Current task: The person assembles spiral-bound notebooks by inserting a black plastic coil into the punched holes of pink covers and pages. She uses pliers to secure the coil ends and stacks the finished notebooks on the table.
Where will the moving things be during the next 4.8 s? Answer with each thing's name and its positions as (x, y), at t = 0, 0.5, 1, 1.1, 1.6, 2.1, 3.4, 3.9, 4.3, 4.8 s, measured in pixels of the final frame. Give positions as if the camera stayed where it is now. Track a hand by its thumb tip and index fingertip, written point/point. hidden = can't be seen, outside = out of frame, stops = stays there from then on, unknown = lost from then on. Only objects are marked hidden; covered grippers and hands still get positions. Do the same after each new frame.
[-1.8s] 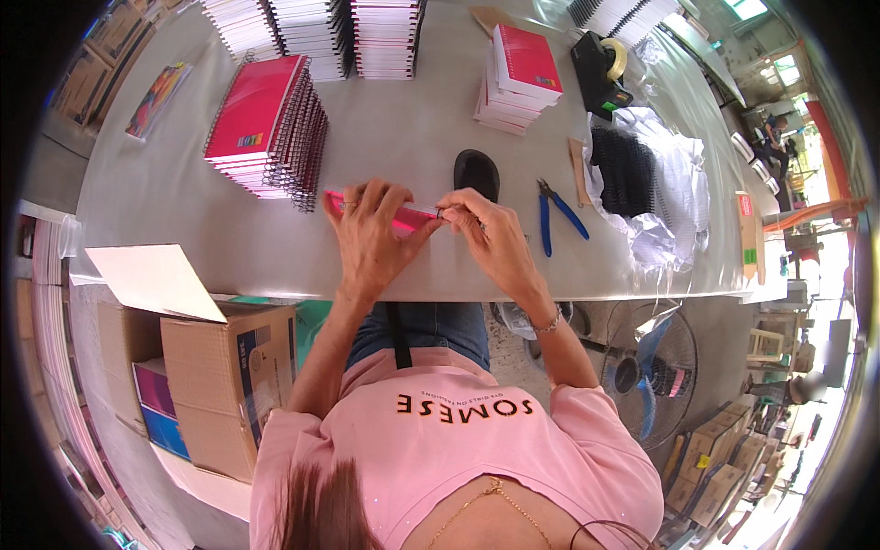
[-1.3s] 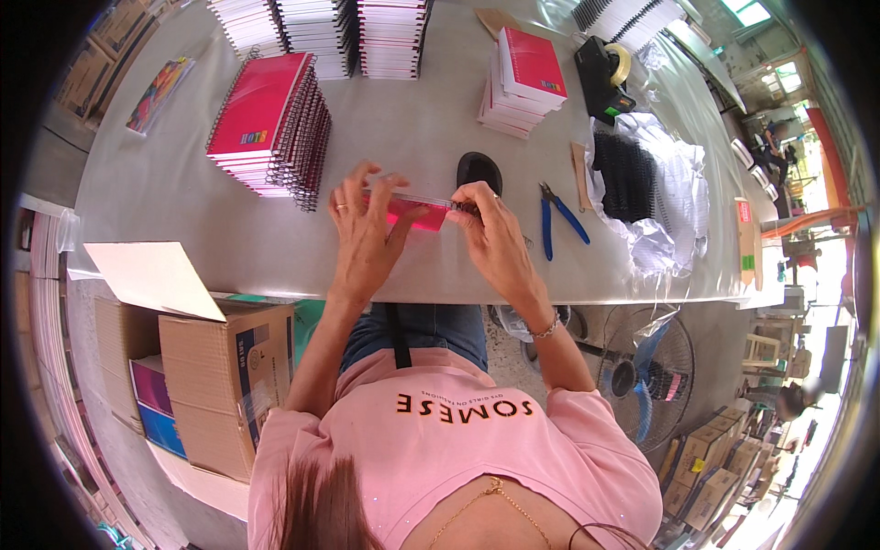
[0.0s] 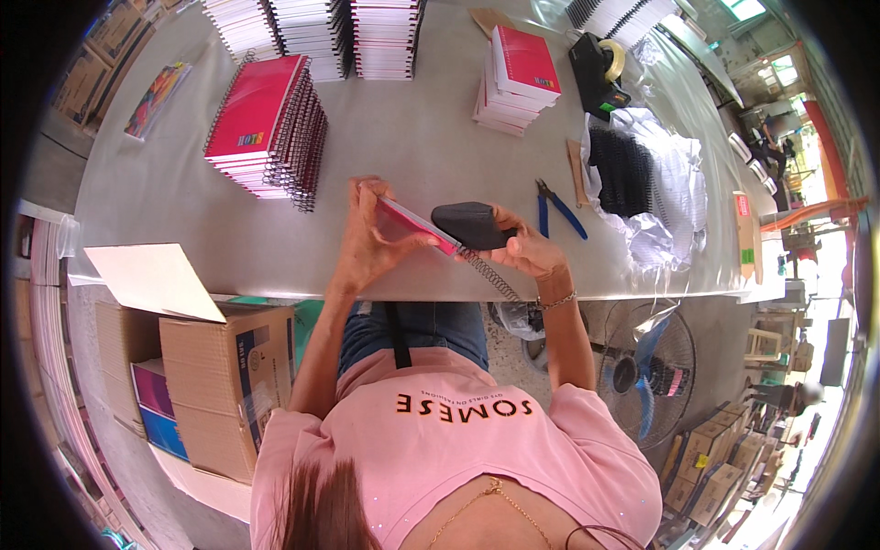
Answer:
pink notebook: (417, 227) (417, 227) (409, 227) (417, 234) (416, 234) (418, 234) (447, 215) (441, 219) (448, 218) (447, 214)
black spiral coil: (491, 275) (482, 268) (473, 266) (471, 266) (474, 268) (468, 264) (455, 203) (457, 209) (458, 209) (457, 202)
black rounded pad: (469, 225) (487, 218) (470, 245) (495, 203) (478, 232) (469, 231) (485, 177) stops
blue-handled pliers: (551, 206) (551, 206) (551, 206) (551, 206) (551, 206) (551, 206) (549, 204) (495, 239) (415, 255) (412, 253)
left hand: (435, 244)/(393, 194) (436, 244)/(395, 195) (435, 250)/(395, 201) (436, 254)/(398, 202) (441, 257)/(397, 186) (440, 257)/(405, 184) (421, 210)/(408, 193) (415, 217)/(414, 199) (410, 220)/(416, 204) (402, 221)/(413, 200)
right hand: (509, 243)/(472, 225) (502, 266)/(486, 239) (481, 291)/(470, 240) (481, 256)/(487, 212) (492, 288)/(473, 243) (489, 291)/(470, 250) (532, 211)/(560, 191) (477, 250)/(503, 217) (414, 269)/(424, 234) (409, 267)/(419, 236)

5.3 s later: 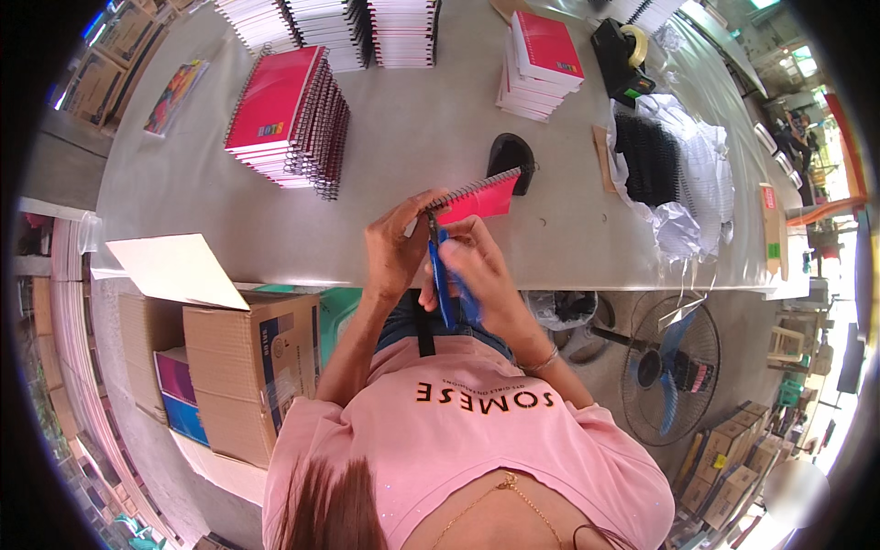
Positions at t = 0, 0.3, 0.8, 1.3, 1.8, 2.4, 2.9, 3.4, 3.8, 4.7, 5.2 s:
pink notebook: (474, 199) (459, 187) (242, 41) (269, 101) (284, 94) (283, 99) (274, 96) stops
black spiral coil: (477, 186) (463, 165) (247, 1) (309, 91) hidden hidden hidden hidden (305, 91) stops
blue-handled pliers: (444, 268) (498, 252) (589, 188) (588, 184) (584, 187) (581, 189) (581, 189) (579, 189) (596, 190) (586, 199) (586, 199)
left hand: (424, 216)/(437, 188) (416, 196)/(416, 170) (192, 27)/outside (296, 49)/(339, 42) (330, 90)/(316, 44) (319, 86)/(312, 47) (321, 78)/(306, 54) (326, 65)/(302, 48) (452, 132)/(449, 94) (485, 206)/(489, 172) (457, 216)/(462, 187)
right hand: (454, 247)/(443, 231) (492, 231)/(484, 214) (578, 187)/(592, 174) (575, 186)/(590, 174) (573, 191)/(588, 177) (571, 192)/(586, 177) (570, 192)/(585, 180) (567, 193)/(583, 178) (573, 175)/(580, 167) (563, 54)/(570, 58) (568, 62)/(569, 64)

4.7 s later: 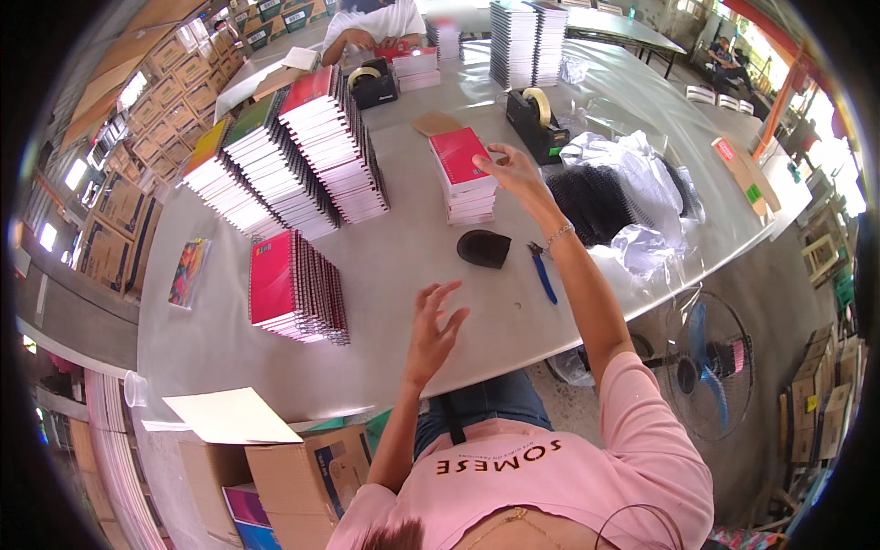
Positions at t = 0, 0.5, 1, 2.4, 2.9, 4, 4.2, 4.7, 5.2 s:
pink notebook: (463, 155) (465, 153) (445, 234) (417, 314) stops
black spiral coil: hidden hidden hidden (625, 206) (573, 186) (494, 295) (495, 298) (489, 306) (494, 298)
left hand: (464, 312)/(457, 283) (445, 328)/(440, 305) (414, 291)/(400, 270) (442, 309)/(410, 306) (436, 308)/(413, 303) (454, 315)/(432, 302) stops
right hand: (475, 155)/(486, 151) (485, 157)/(488, 157) (457, 255)/(466, 248) (639, 212)/(640, 209) (609, 188)/(601, 179) (468, 304)/(459, 297) (467, 305)/(459, 298) (456, 318)/(458, 309) (464, 308)/(460, 298)

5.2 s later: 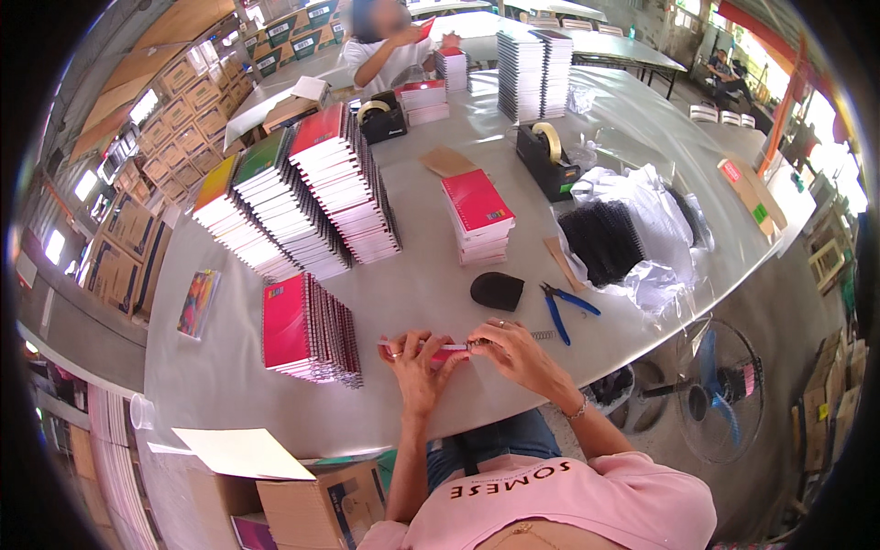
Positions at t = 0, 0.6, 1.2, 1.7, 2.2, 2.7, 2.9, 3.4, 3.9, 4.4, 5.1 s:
black rounded pad: (496, 291) (496, 291) (496, 291) (490, 290) (468, 306) (489, 346) (489, 342) (481, 319) (489, 331) (476, 340) (465, 345)
pink notebook: (429, 352) (429, 355) (435, 353) (425, 360) (428, 358) (433, 355) (434, 355) (436, 354) (439, 355) (440, 357) (450, 360)
black spiral coil: (509, 341) (509, 340) (508, 355) (507, 367) (502, 380) (505, 375) (516, 369) (510, 374) (510, 368) (498, 367) (488, 366)
left hand: (464, 356)/(446, 342) (464, 355)/(449, 343) (444, 354)/(435, 334) (432, 368)/(412, 354) (435, 366)/(411, 345) (456, 364)/(401, 326) (457, 363)/(404, 326) (460, 367)/(396, 317) (462, 366)/(401, 317) (460, 368)/(405, 318) (455, 369)/(419, 323)
right hand: (478, 351)/(475, 341) (479, 350)/(475, 341) (476, 340)/(479, 335) (500, 314)/(492, 296) (483, 338)/(479, 305) (507, 344)/(496, 345) (496, 352)/(497, 345) (492, 349)/(489, 320) (506, 352)/(513, 337) (496, 360)/(493, 342) (485, 357)/(488, 343)

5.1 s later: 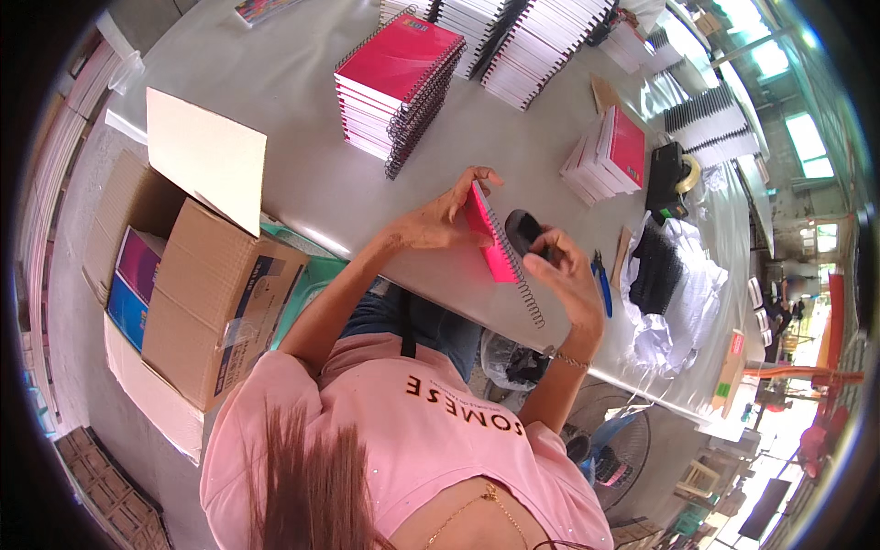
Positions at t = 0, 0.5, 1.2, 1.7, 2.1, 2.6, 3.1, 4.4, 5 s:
black rounded pad: (527, 235) (517, 228) (537, 201) stops
blue-handled pliers: (601, 279) (601, 279) (598, 269) (615, 286) (580, 285) (502, 271) (492, 265) (584, 272) (586, 277)
pink notebook: (491, 234) (491, 235) (509, 230) (511, 233) (515, 242) (516, 234) (516, 233) (511, 207) (397, 47)
black spiral coil: (517, 269) (509, 252) (525, 226) (529, 225) (529, 236) (531, 223) (529, 219) (528, 178) (369, 19)
left hand: (488, 244)/(495, 179) (489, 244)/(498, 183) (498, 220)/(493, 191) (494, 216)/(491, 205) (490, 225)/(489, 213) (492, 231)/(492, 215) (481, 228)/(489, 213) (474, 192)/(471, 175) (349, 38)/(332, 46)
right hand: (532, 261)/(537, 252) (522, 248)/(528, 243) (575, 253)/(602, 243) (605, 289)/(621, 281) (591, 301)/(581, 258) (481, 283)/(518, 245) (478, 278)/(510, 243) (560, 276)/(588, 266) (573, 277)/(595, 268)

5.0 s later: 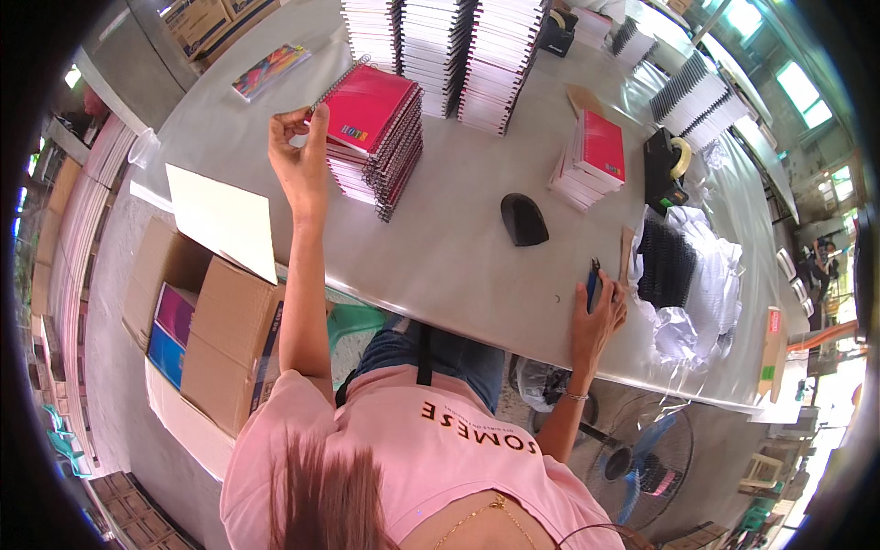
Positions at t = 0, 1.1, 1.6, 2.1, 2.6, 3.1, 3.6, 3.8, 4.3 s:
pink notebook: (604, 146) (604, 146) (604, 146) (621, 145) (541, 239) (487, 248) (478, 251) stops
left hand: (323, 106)/(312, 115) (306, 103)/(335, 104) (296, 124)/(315, 110) (445, 229)/(445, 212) (516, 242)/(518, 227) (471, 254)/(494, 243) (505, 280)/(495, 255) (515, 283)/(497, 255) (513, 283)/(497, 260)
right hand: (582, 287)/(603, 275) (639, 211)/(638, 204) (629, 172)/(631, 174) (627, 171)/(632, 167) (538, 267)/(544, 255) (681, 295)/(693, 292) (681, 304)/(690, 296) (681, 306)/(688, 301) (681, 310)/(687, 303)

